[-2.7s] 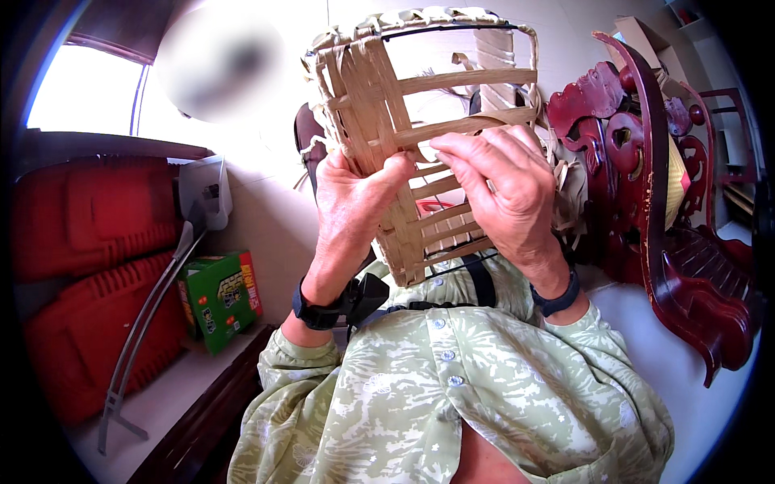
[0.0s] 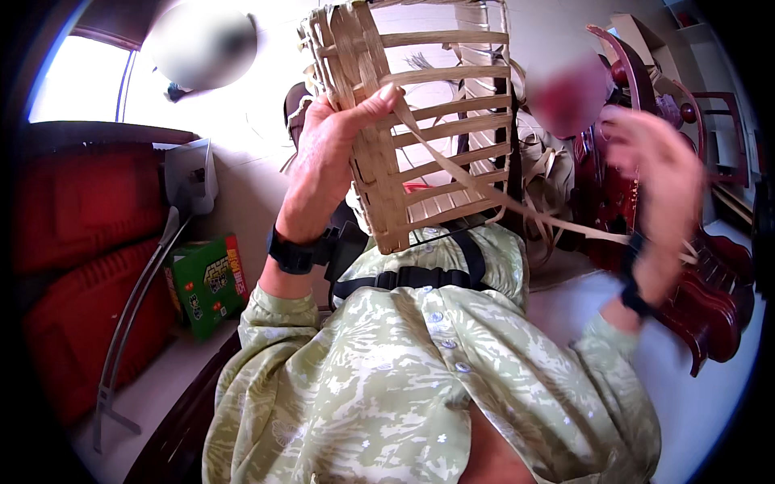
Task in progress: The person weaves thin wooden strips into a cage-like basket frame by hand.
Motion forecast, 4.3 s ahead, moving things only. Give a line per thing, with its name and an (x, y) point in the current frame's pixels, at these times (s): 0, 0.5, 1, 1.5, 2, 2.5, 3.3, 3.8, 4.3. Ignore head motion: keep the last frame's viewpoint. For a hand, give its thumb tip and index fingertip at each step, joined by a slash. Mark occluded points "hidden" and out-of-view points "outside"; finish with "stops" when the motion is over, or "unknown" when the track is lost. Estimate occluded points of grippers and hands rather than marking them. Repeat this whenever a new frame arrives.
long thin weaving strip: (509, 203) (556, 189) (550, 116) (550, 156) (539, 137) (555, 148) (543, 134) (563, 191) (575, 234)
left hand: (397, 90)/(396, 85) (395, 106)/(395, 97) (405, 133)/(404, 119) (408, 126)/(408, 117) (399, 130)/(399, 123) (396, 132)/(396, 126) (400, 141)/(388, 118) (390, 109)/(384, 96) (389, 106)/(384, 92)
right hand: (622, 133)/(605, 126) (414, 153)/(424, 149) (432, 137)/(435, 130) (420, 137)/(425, 139) (450, 154)/(451, 144) (410, 171)/(402, 171) (425, 237)/(452, 226) unknown

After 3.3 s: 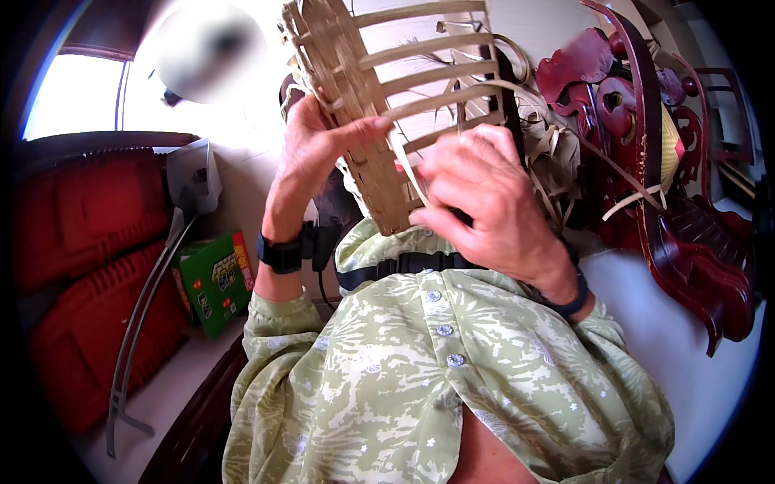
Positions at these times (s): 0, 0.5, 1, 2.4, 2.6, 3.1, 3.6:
woven basket frame: (397, 103) (404, 95) (402, 93) (386, 86) (386, 77) (387, 80) (391, 93)
long thin weaving strip: (533, 99) (561, 159) (577, 205) (403, 129) (395, 133) (396, 145) (409, 135)
left hand: (387, 120)/(374, 98) (375, 89)/(369, 78) (374, 87)/(369, 74) (374, 97)/(366, 81) (374, 94)/(368, 79) (357, 148)/(335, 131) (391, 129)/(397, 121)

